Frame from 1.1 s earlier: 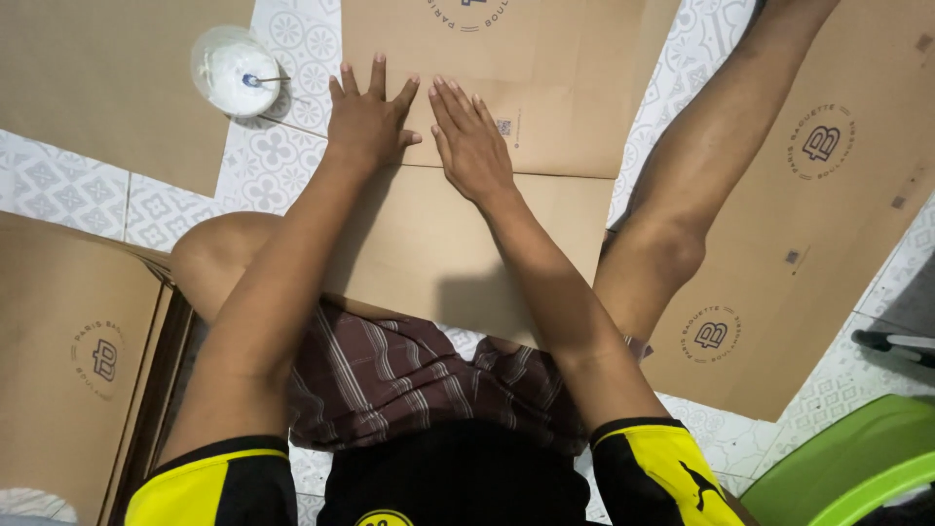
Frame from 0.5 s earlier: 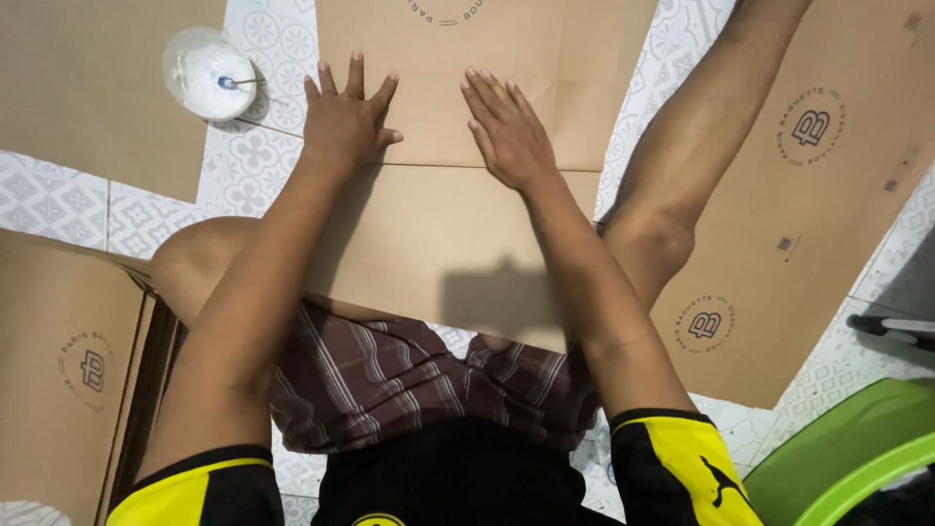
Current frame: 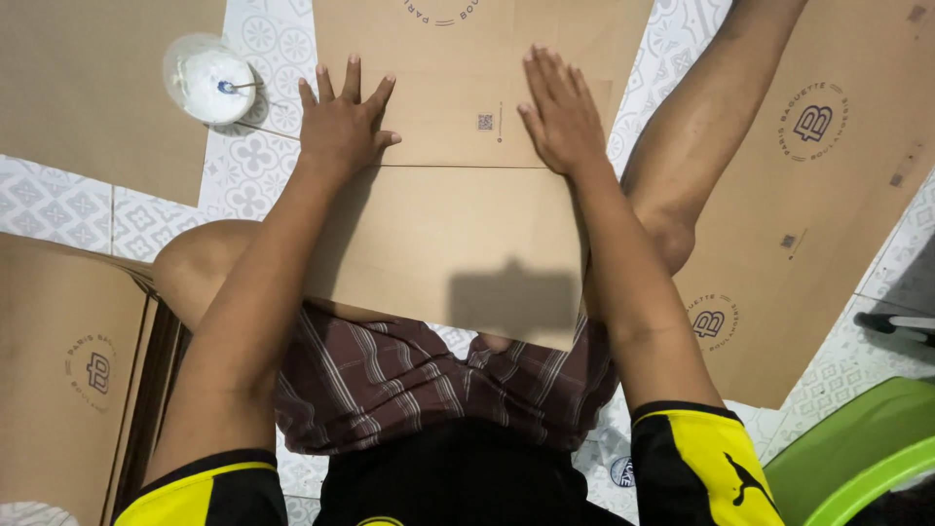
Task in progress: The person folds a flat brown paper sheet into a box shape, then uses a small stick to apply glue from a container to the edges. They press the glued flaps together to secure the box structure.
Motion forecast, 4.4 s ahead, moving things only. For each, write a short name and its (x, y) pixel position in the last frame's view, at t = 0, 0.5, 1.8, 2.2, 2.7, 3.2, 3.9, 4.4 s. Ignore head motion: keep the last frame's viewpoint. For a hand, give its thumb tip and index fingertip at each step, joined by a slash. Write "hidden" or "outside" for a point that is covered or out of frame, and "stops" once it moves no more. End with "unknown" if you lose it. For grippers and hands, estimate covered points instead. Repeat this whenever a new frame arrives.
folded brown paper bag with logo: (475, 44) (478, 40) (480, 27) (476, 34) (466, 29) (458, 1) (460, 20) (466, 45)
left hand: (399, 136)/(388, 76) (398, 135)/(387, 77) (575, 162)/(574, 101) (441, 131)/(433, 76) (380, 118)/(359, 61) (379, 113)/(353, 59) (378, 113)/(355, 58) (384, 125)/(362, 67)
right hand: (522, 105)/(527, 55) (592, 71)/(622, 36) (599, 70)/(623, 47) (600, 70)/(637, 43) (621, 54)/(626, 44) (331, 22)/outside outside (527, 173)/(549, 127)

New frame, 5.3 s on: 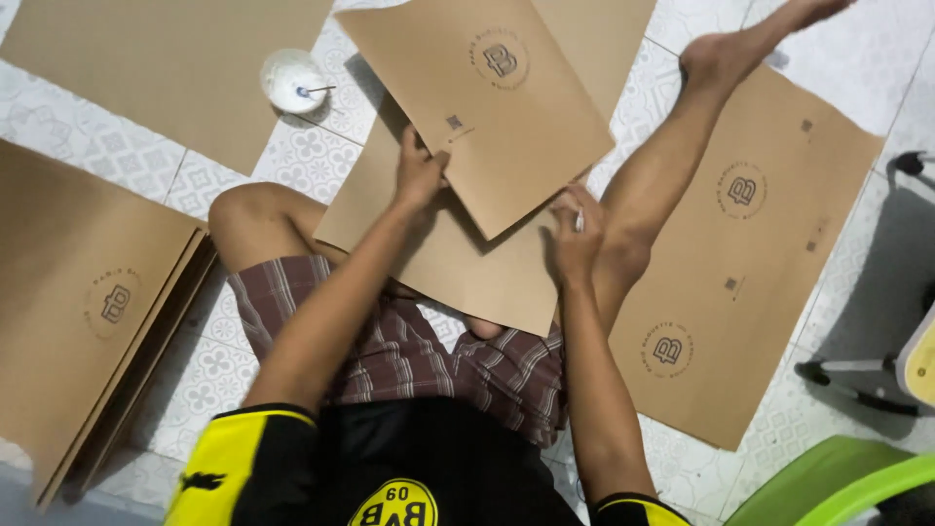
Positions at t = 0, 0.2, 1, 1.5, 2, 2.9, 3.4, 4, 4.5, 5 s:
folded brown paper bag with logo: (479, 99) (433, 133) (154, 199) (38, 286) (39, 302) (52, 301) stops
plain flat brown paper sheet: (460, 256) (460, 256) (460, 256) (460, 256) (460, 256) (481, 164) (482, 156) (479, 152) (467, 195) (473, 230)
left hand: (450, 153)/(420, 125) (357, 154)/(334, 110) outside outside (103, 306)/(89, 278) (360, 172)/(357, 147) (359, 175)/(353, 154) (352, 194)/(344, 160) (312, 246)/(307, 208) (330, 301)/(325, 270)
right hand: (562, 202)/(570, 185) (589, 192)/(597, 184) (284, 239)/(296, 230) (170, 279)/(196, 279) (171, 266)/(185, 244) (544, 220)/(564, 205) (544, 224)/(568, 195) (575, 220)/(585, 212) (583, 270)/(596, 255) (559, 329)/(578, 310)

